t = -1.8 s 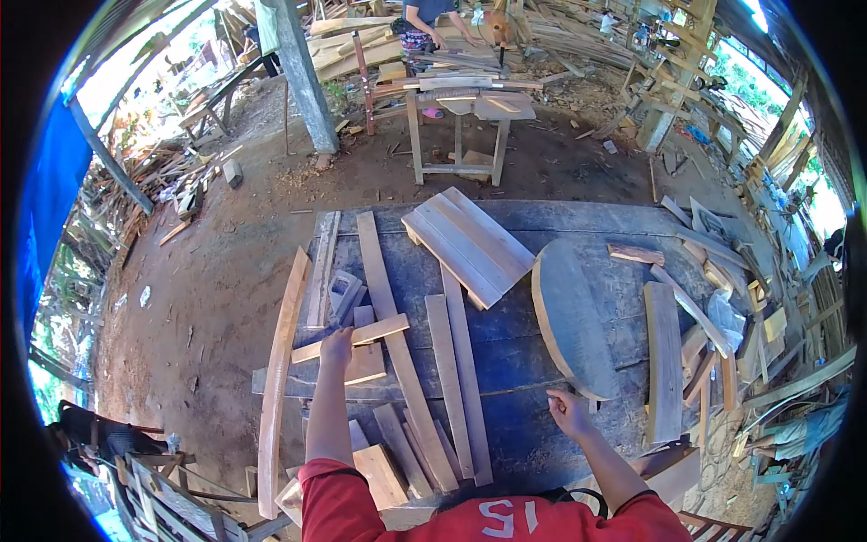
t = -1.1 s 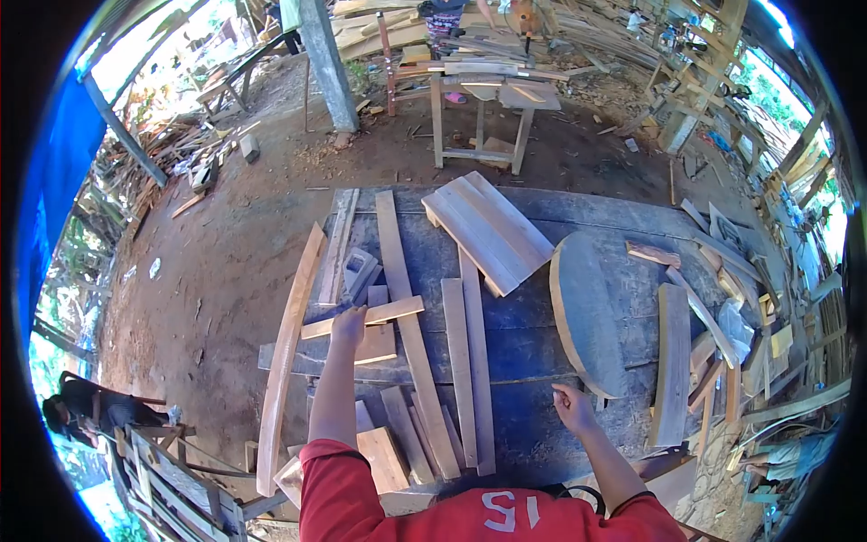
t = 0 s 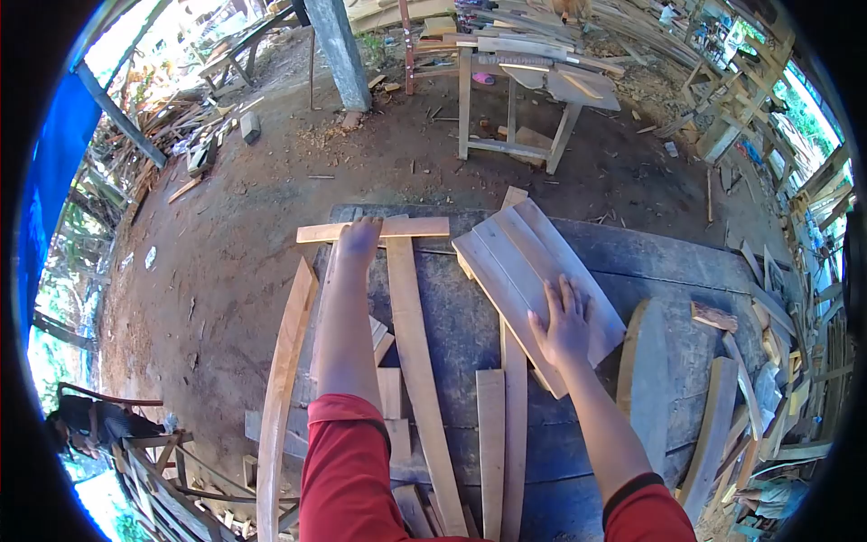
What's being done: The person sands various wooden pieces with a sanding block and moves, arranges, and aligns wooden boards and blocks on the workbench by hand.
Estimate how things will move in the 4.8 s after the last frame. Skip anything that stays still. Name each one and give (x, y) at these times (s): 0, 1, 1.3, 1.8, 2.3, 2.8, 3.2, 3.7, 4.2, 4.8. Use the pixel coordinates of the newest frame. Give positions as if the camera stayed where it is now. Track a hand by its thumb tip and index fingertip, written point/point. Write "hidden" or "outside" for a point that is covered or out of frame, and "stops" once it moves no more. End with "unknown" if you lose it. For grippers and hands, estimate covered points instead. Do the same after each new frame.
short flat wooden slat: (373, 230) (390, 220) (389, 221) (391, 205) (394, 201) (395, 204) (396, 205) (417, 204) (441, 208) (441, 209)
left hand: (371, 236)/(378, 223) (389, 230)/(398, 209) (384, 227)/(395, 207) (387, 210)/(398, 195) (400, 198)/(397, 193) (409, 201)/(399, 198) (393, 211)/(403, 192) (416, 210)/(429, 192) (449, 217)/(463, 200) (450, 217)/(465, 200)

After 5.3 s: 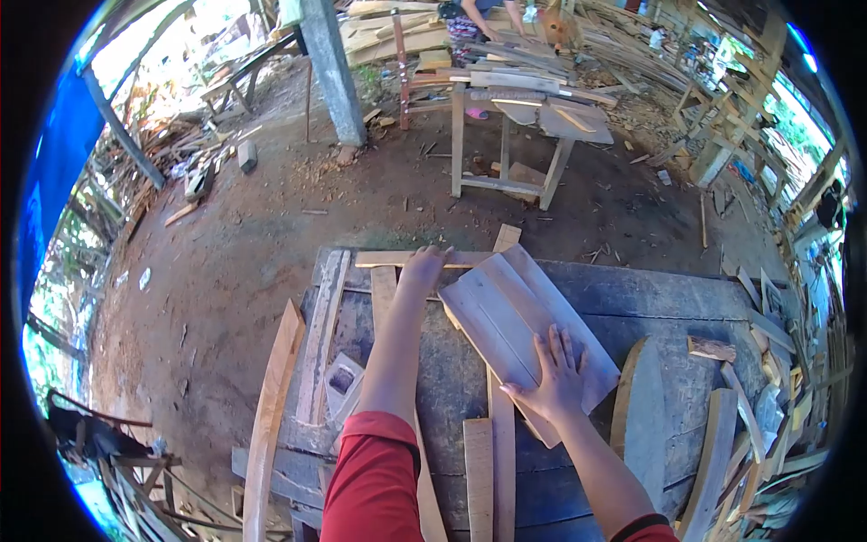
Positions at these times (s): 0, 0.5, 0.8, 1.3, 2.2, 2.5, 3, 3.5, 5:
short flat wooden slat: (425, 259) (414, 274) (408, 282) (320, 377) (303, 489) (301, 479) (323, 486) (318, 504) (252, 439)
long curved wooden plank: (417, 440) (417, 440) (417, 440) (417, 440) (422, 495) (483, 511) (565, 509) (589, 499) (592, 472)
left hand: (437, 267)/(450, 251) (424, 283)/(439, 260) (421, 287)/(429, 261) (319, 402)/(315, 362) (297, 520)/(289, 502) (294, 512)/(285, 492) (313, 518)/(304, 499) (310, 536)/(301, 517) (252, 478)/(242, 458)
right hand: (506, 391)/(542, 337) (507, 392)/(540, 339) (507, 390)/(539, 340) (512, 390)/(541, 344) (408, 535)/(429, 500) outside/(496, 536) outside/(579, 525) (572, 540)/(601, 514) (292, 396)/(303, 360)

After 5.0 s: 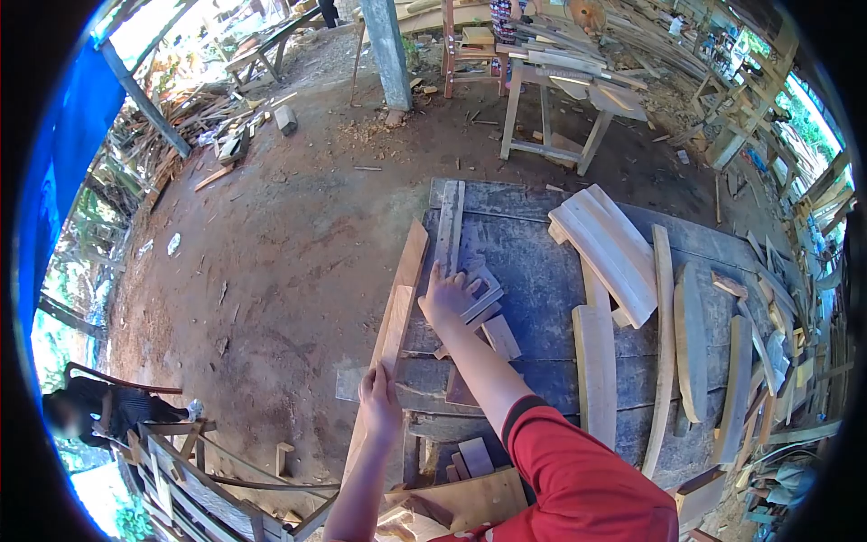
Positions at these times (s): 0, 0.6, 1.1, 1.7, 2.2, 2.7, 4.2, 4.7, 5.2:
short flat wooden slat: (394, 339) (365, 351) (371, 333) (388, 324) (433, 306) (500, 245) (502, 198) stops
tapered block with square hole: (480, 286) (480, 286) (479, 287) (483, 286) (569, 343) (575, 344) (567, 345) stops
small wooden block: (501, 339) (501, 339) (501, 339) (501, 339) (540, 401) (544, 412) stops
thin wooden stick: (474, 322) (474, 322) (474, 322) (474, 322) (510, 369) (529, 384) stops
left hand: (390, 383)/(379, 363) (368, 394)/(356, 376) (371, 381)/(361, 362) (382, 373)/(374, 353) (417, 352)/(408, 329) (480, 270)/(476, 251) (501, 209)/(508, 193) (495, 214)/(508, 198) (506, 204)/(508, 196)
right hand: (427, 298)/(441, 263) (425, 304)/(446, 259) (425, 303)/(445, 254) (427, 306)/(449, 260) (523, 351)/(542, 318) (535, 363)/(540, 335) stops

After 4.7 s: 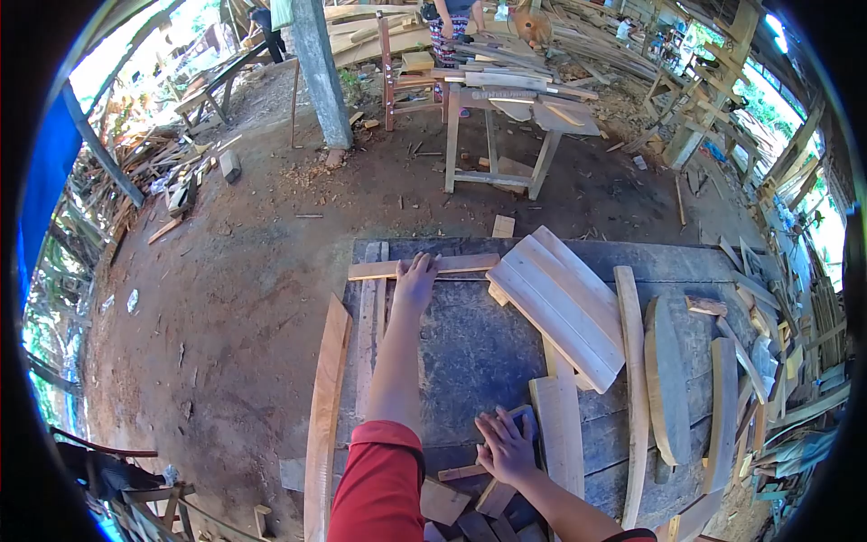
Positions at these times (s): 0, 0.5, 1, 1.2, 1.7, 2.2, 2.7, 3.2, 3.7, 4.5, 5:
wide wooden panel with cleats: (558, 306) (558, 306) (558, 306) (568, 306) (610, 318) (635, 335) (630, 332) stops
left hand: (424, 280)/(438, 258) (435, 266)/(439, 254) (424, 285)/(438, 259) (423, 286)/(438, 256) (422, 283)/(437, 256) (423, 283)/(438, 255) (423, 281)/(438, 255) (441, 270)/(440, 250) (457, 447)/(457, 431) (590, 528)/(580, 499) (547, 485)/(536, 449)
right hand: (482, 448)/(480, 421) (482, 448)/(480, 421) (483, 381)/(493, 348) (479, 280)/(478, 256) (546, 307)/(546, 292) (571, 339)/(566, 320) (611, 364)/(633, 335) unknown

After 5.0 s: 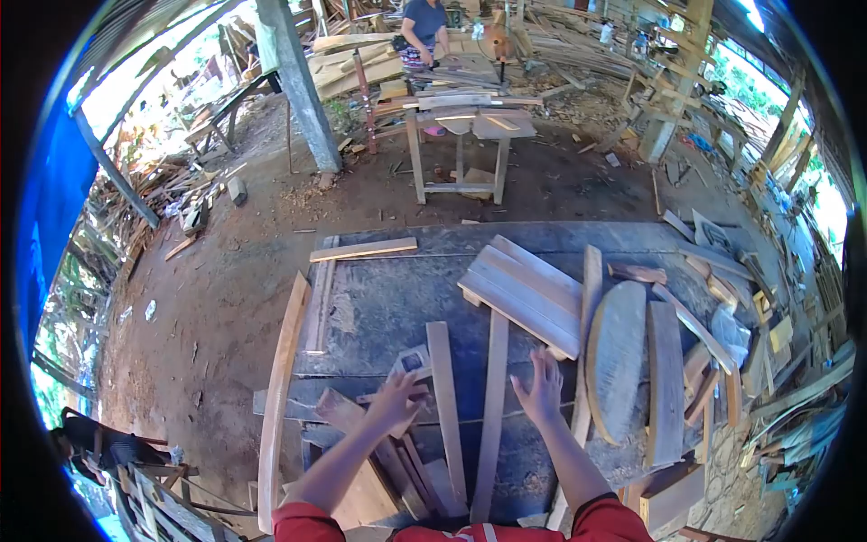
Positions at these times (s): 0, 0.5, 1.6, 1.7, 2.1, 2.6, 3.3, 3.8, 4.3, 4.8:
short flat wooden slat: (363, 249) (362, 249) (363, 251) (364, 252) (365, 257) (364, 276) (371, 295) (378, 315) stops
left hand: (425, 404)/(414, 370) (371, 273)/(368, 250) (380, 269)/(373, 249) (378, 261)/(371, 243) (366, 259)/(370, 245) (367, 278)/(371, 266) (369, 301)/(378, 282) (378, 323)/(386, 304) stops
right hand: (515, 379)/(535, 352) (500, 306)/(525, 285) unknown

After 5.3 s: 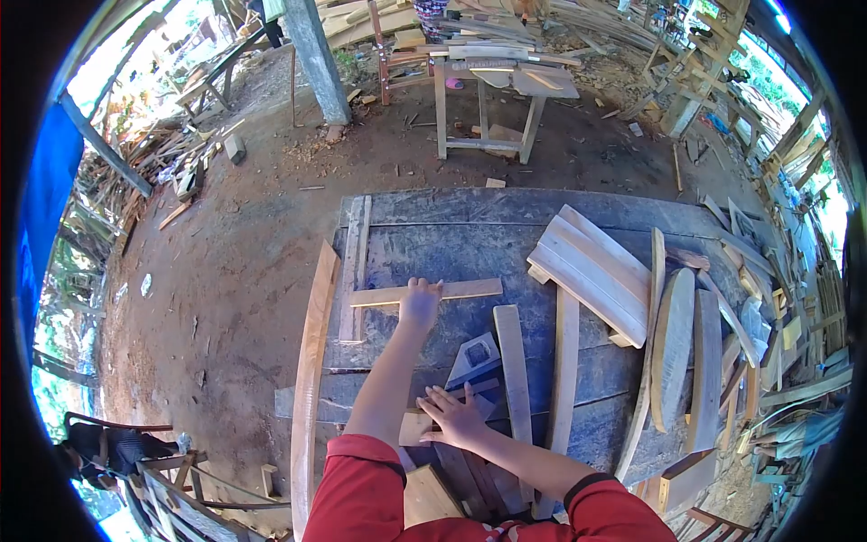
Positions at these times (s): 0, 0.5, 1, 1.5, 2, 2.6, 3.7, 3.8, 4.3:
flat rectangular wooden block: (415, 428) (414, 428) (415, 430) (415, 438) (419, 433) (397, 433) (407, 440) stops
left hand: (431, 299)/(440, 283) (430, 299)/(439, 284) (431, 299)/(438, 284) (430, 299)/(438, 284) (431, 296)/(435, 280) (376, 310)/(369, 297) (430, 347)/(407, 350) stops
right hand: (425, 439)/(423, 399) (428, 437)/(423, 404) (433, 441)/(429, 410) (451, 450)/(443, 431) (388, 472)/(372, 440) (404, 470)/(393, 442) (476, 428)/(480, 411) (473, 428)/(477, 410) (500, 377)/(516, 348)

